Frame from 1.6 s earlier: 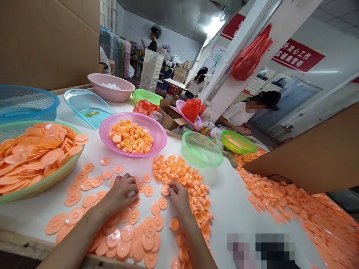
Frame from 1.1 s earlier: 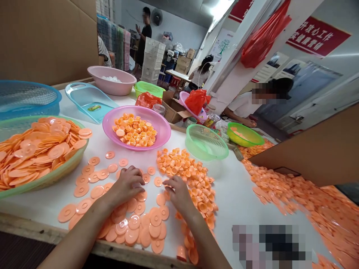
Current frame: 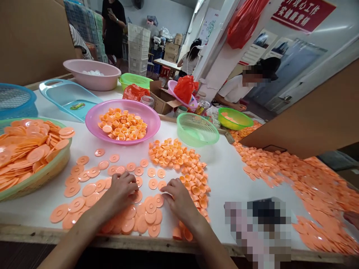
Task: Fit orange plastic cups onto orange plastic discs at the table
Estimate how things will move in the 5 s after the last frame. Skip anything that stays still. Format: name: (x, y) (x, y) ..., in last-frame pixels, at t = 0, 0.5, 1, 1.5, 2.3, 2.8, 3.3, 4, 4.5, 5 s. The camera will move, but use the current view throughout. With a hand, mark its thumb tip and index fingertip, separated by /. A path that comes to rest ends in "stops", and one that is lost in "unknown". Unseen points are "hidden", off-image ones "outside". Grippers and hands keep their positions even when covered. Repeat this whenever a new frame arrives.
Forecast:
orange plastic cup: hidden hidden hidden hidden hidden (179, 206) (170, 201) (170, 196) (168, 194) (114, 102)
small orange plastic disc: hidden hidden hidden hidden (170, 207) (170, 207) (175, 211) (177, 197) (179, 204) (122, 93)
left hand: (135, 193)/(137, 195) (139, 195)/(140, 194) (144, 194)/(148, 195) (147, 208)/(148, 207) (142, 208)/(150, 197) (155, 207)/(158, 209) (166, 202)/(166, 201) (165, 198)/(168, 200) (164, 198)/(166, 202) (134, 121)/(128, 116)
right hand: (165, 193)/(159, 191) (169, 195)/(162, 195) (162, 201)/(157, 200) (162, 213)/(160, 212) (165, 205)/(156, 201) (181, 200)/(178, 198) (174, 197)/(171, 200) (173, 197)/(170, 199) (173, 198)/(168, 202) (185, 177)/(180, 178)

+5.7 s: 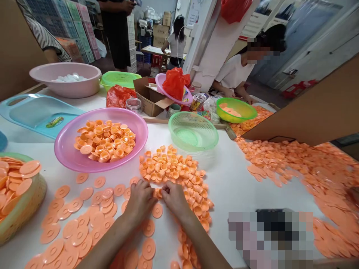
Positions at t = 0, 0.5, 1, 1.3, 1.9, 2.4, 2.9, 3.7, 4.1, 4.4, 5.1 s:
orange plastic cup: (160, 193) (157, 191) (150, 184) (86, 134) hidden hidden hidden hidden hidden hidden hidden
orange plastic cup: hidden hidden hidden (169, 178) (157, 210) (156, 213) (156, 209) hidden hidden hidden hidden
orange plastic cup: hidden hidden hidden hidden hidden hidden hidden (154, 192) (141, 190) (139, 191) (142, 190)
small orange plastic disc: (156, 194) (156, 193) (148, 184) (84, 134) hidden hidden hidden hidden hidden hidden hidden
left hand: (154, 194)/(154, 198) (153, 192)/(153, 196) (144, 180)/(145, 187) (104, 140)/(100, 136) (147, 210)/(149, 218) (150, 211)/(153, 218) (153, 212)/(152, 220) (131, 191)/(133, 197) (135, 193)/(139, 195) (135, 193)/(138, 191) (140, 190)/(139, 194)
right hand: (165, 190)/(163, 193) (162, 191)/(159, 194) (161, 177)/(159, 178) (172, 174)/(169, 177) (164, 207)/(160, 212) (163, 210)/(159, 214) (160, 210)/(156, 219) (159, 193)/(156, 192) (145, 189)/(143, 191) (145, 189)/(143, 191) (146, 190)/(143, 195)

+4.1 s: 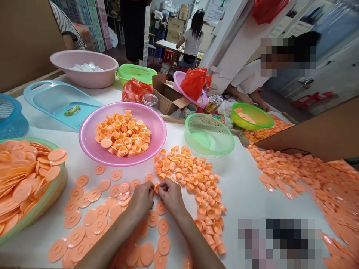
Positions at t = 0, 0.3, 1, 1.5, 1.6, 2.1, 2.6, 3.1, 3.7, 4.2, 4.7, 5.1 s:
orange plastic cup: (157, 188) (156, 189) (159, 188) (103, 131) hidden hidden hidden hidden hidden hidden hidden hidden
orange plastic cup: hidden hidden hidden hidden hidden (176, 193) (166, 191) (165, 191) (166, 190) (111, 132) hidden hidden
small orange plastic disc: (155, 190) (154, 190) (158, 189) (102, 131) hidden hidden hidden hidden hidden hidden hidden hidden
small orange plastic disc: hidden hidden hidden (149, 178) (149, 178) (165, 192) (164, 193) (164, 193) (165, 191) (110, 132) hidden hidden
small orange plastic disc: hidden hidden hidden hidden hidden hidden hidden hidden hidden (140, 192) (146, 188) (159, 189)
left hand: (151, 190)/(155, 192) (151, 190)/(154, 188) (156, 188)/(156, 192) (118, 134)/(115, 132) (123, 141)/(122, 141) (161, 195)/(162, 193) (161, 193)/(162, 194) (161, 193)/(162, 195) (162, 188)/(163, 194) (124, 139)/(125, 138) (140, 189)/(143, 193) (158, 190)/(158, 195)
right hand: (161, 188)/(160, 189) (162, 188)/(161, 189) (163, 189)/(160, 194) (174, 184)/(172, 181) (175, 187)/(172, 182) (178, 191)/(175, 193) (172, 189)/(167, 190) (169, 195)/(163, 199) (167, 196)/(161, 195) (188, 190)/(185, 195) (166, 187)/(162, 189) (165, 191)/(158, 193)

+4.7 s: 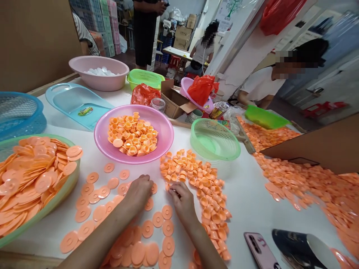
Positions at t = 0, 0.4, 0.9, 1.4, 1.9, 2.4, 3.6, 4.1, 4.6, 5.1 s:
orange plastic cup: (168, 187) (167, 188) (167, 191) (165, 193) (166, 193) (167, 189) (170, 211) (140, 156) hidden hidden
orange plastic cup: hidden hidden hidden hidden hidden hidden hidden hidden (176, 183) (167, 190)
small orange plastic disc: (153, 188) (166, 189) (166, 192) (164, 195) (165, 194) (168, 193) (169, 213) (140, 158) hidden hidden
small orange plastic disc: hidden hidden hidden hidden hidden hidden hidden (148, 203) (151, 202) (165, 192)
left hand: (147, 189)/(149, 193) (164, 191)/(164, 196) (167, 187)/(169, 194) (161, 195)/(168, 193) (164, 189)/(167, 194) (164, 192)/(167, 194) (172, 213)/(174, 204) (142, 159)/(138, 151) (148, 204)/(150, 207) (162, 193)/(163, 196)
right hand: (172, 188)/(169, 190) (172, 192)/(165, 194) (171, 196)/(162, 193) (170, 197)/(163, 197) (167, 198)/(160, 197) (172, 199)/(172, 189) (168, 214)/(168, 206) (171, 187)/(170, 182) (179, 182)/(176, 180) (170, 190)/(170, 192)

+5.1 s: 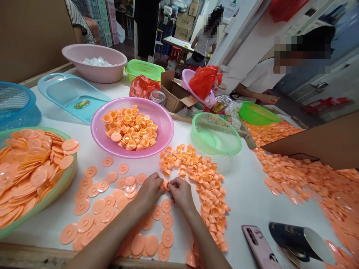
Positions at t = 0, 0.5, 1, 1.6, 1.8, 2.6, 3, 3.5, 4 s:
orange plastic cup: (166, 185) (165, 181) (163, 181) (162, 189) (170, 199) (139, 147) hidden hidden hidden
orange plastic cup: hidden hidden hidden hidden hidden hidden (182, 174) (182, 193) (175, 189)
small orange plastic disc: (164, 186) (164, 183) (162, 183) (159, 190) (166, 201) (138, 148) hidden hidden hidden
left hand: (161, 187)/(162, 191) (162, 184)/(164, 187) (161, 177)/(162, 181) (161, 187)/(162, 188) (162, 195)/(167, 195) (137, 148)/(134, 145) (156, 187)/(161, 185) (167, 190)/(169, 189) (166, 192)/(169, 188)
right hand: (169, 185)/(169, 186) (167, 183)/(168, 187) (176, 180)/(173, 181) (178, 190)/(175, 179) (167, 210)/(168, 189) (182, 191)/(179, 177) (183, 178)/(183, 179) (184, 187)/(181, 183) (179, 187)/(176, 185)

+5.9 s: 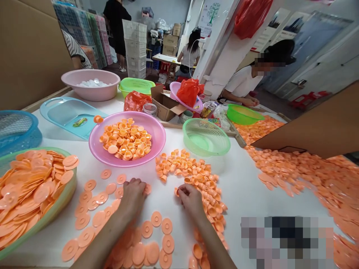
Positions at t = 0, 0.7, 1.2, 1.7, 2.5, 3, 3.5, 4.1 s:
orange plastic cup: (177, 192) (170, 196) (167, 194) (166, 204) (149, 195) (156, 152) (154, 155) hidden
small orange plastic disc: (147, 189) (168, 197) (167, 195) (165, 202) (151, 194) (158, 152) (155, 156) hidden
left hand: (146, 193)/(148, 194) (165, 198)/(169, 194) (166, 196)/(168, 193) (159, 204)/(165, 199) (148, 199)/(151, 192) (91, 123)/(91, 120) (111, 124)/(109, 122) (133, 191)/(137, 189)
right hand: (179, 189)/(178, 192) (170, 195)/(172, 200) (166, 193)/(169, 200) (165, 200)/(167, 204) (152, 192)/(149, 191) (155, 152)/(158, 149) (155, 155)/(157, 154) (171, 187)/(167, 186)

